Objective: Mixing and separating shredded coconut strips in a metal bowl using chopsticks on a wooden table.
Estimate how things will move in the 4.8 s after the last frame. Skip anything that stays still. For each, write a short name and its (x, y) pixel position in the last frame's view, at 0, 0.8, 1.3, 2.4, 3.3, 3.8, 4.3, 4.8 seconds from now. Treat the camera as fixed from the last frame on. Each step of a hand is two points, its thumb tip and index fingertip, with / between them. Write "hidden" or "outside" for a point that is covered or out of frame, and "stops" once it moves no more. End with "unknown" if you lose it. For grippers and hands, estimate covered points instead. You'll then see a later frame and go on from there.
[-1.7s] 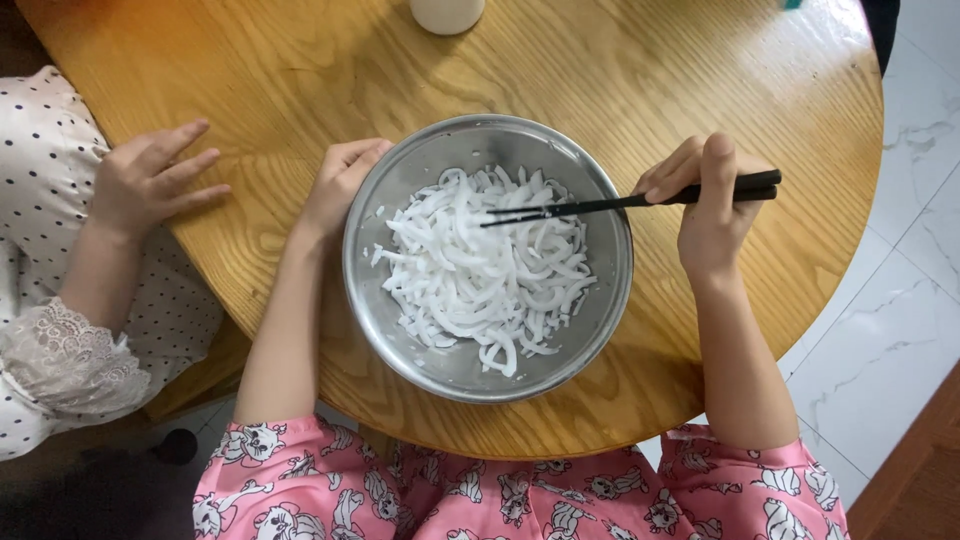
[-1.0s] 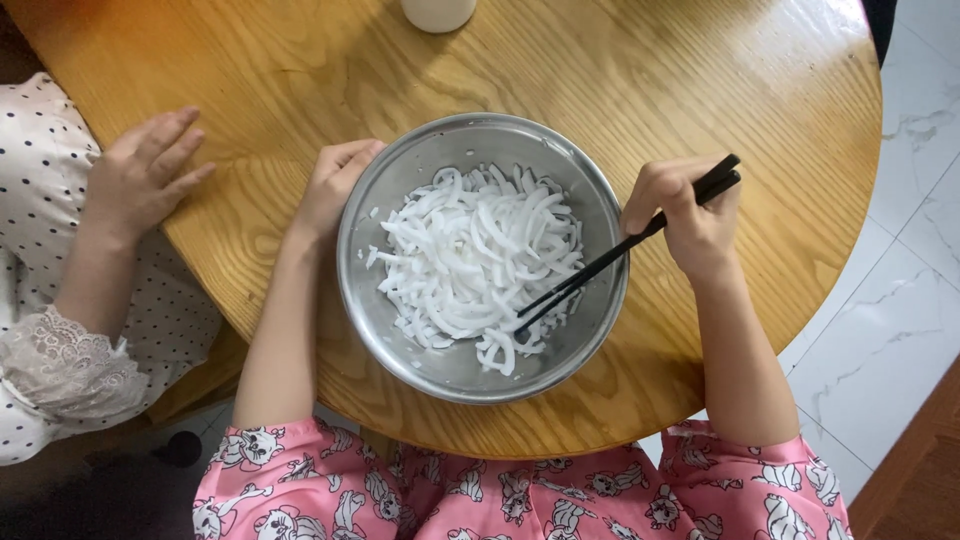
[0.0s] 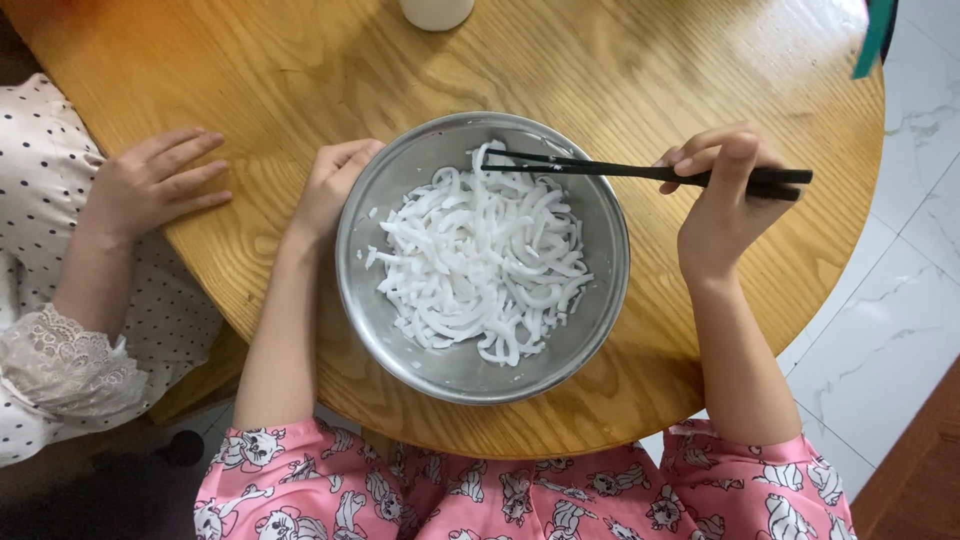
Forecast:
pair of black chopsticks: (646, 172) (617, 248) (610, 247) (650, 184) (577, 232) (574, 206) (619, 183) (561, 229)
right hand: (745, 132)/(684, 174) (660, 170)/(639, 238) (643, 179)/(632, 241) (759, 138)/(668, 188) (620, 216)/(589, 232) (606, 188)/(590, 210) (703, 158)/(648, 187) (585, 202)/(583, 228)

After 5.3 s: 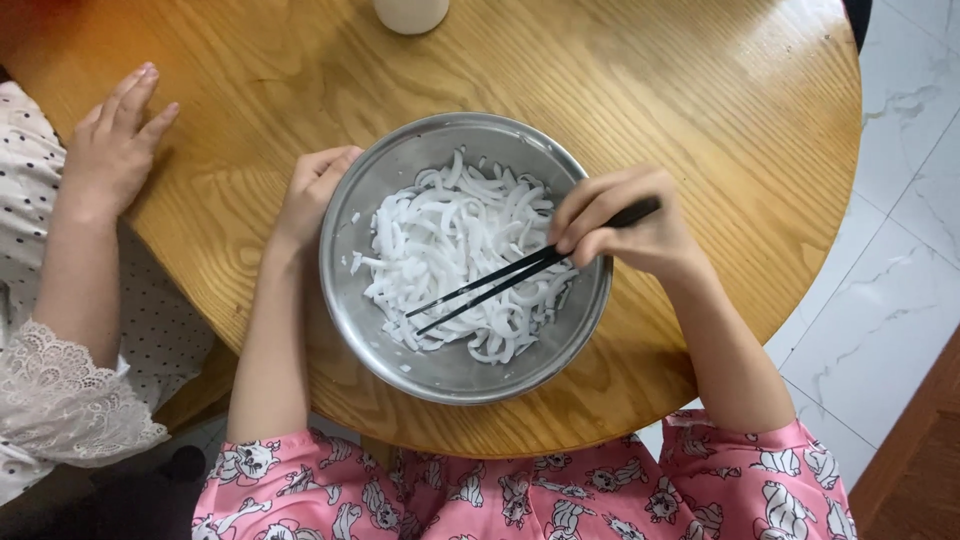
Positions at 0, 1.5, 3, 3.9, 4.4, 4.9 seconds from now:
pair of black chopsticks: (537, 261) (518, 284) (595, 254) (607, 251) (637, 238) (642, 227)
left hand: (364, 147)/(362, 189) (361, 146)/(365, 187) (363, 148)/(386, 162) (362, 149)/(360, 189) (365, 140)/(359, 181) (359, 147)/(349, 190)
right hand: (567, 265)/(559, 256) (555, 288)/(547, 274) (635, 172)/(639, 219) (689, 166)/(649, 232) (745, 144)/(678, 213) (743, 128)/(679, 190)

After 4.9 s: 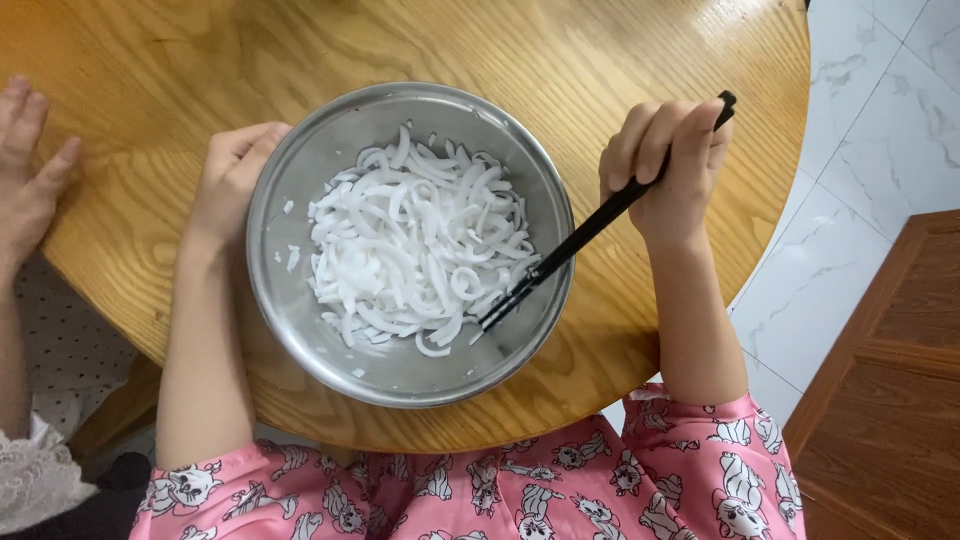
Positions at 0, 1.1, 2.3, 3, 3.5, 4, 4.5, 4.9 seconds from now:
pair of black chopsticks: (606, 213) (600, 215) (592, 190) (618, 201) (575, 197) (581, 194) (576, 237) (585, 174)
left hand: (287, 125)/(279, 177) (288, 134)/(318, 151) (292, 128)/(295, 176) stops
right hand: (711, 106)/(644, 173) (684, 120)/(646, 179) (699, 148)/(628, 179) (692, 168)/(627, 207) (677, 177)/(618, 190) (668, 139)/(615, 192) (581, 174)/(598, 223) (627, 143)/(617, 170)

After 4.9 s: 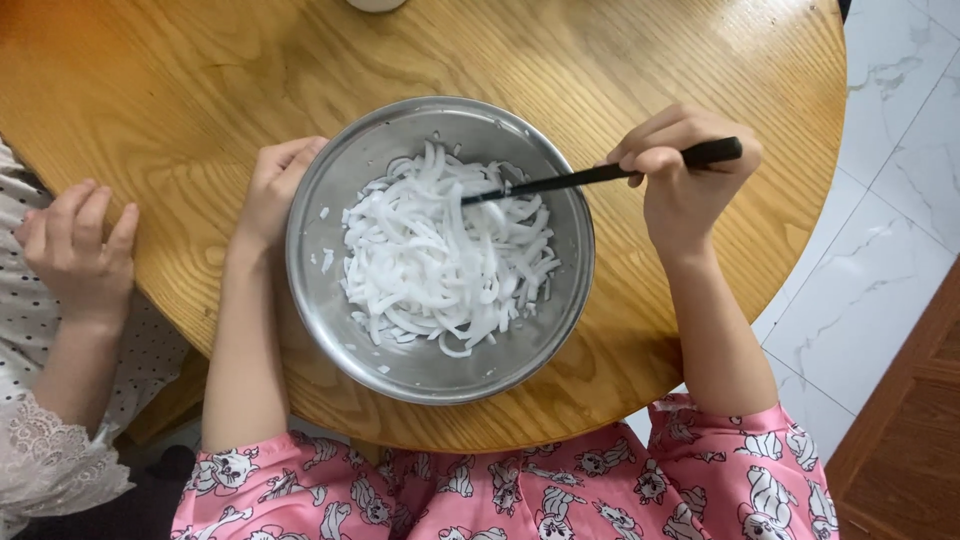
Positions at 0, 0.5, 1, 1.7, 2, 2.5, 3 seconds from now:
pair of black chopsticks: (600, 174) (626, 176) (617, 208) (602, 171) (598, 230) (602, 177) (557, 190)
right hand: (639, 143)/(633, 170) (687, 124)/(648, 180) (656, 153)/(629, 213) (701, 102)/(657, 137) (678, 137)/(638, 200) (700, 109)/(666, 155) (610, 135)/(588, 180)

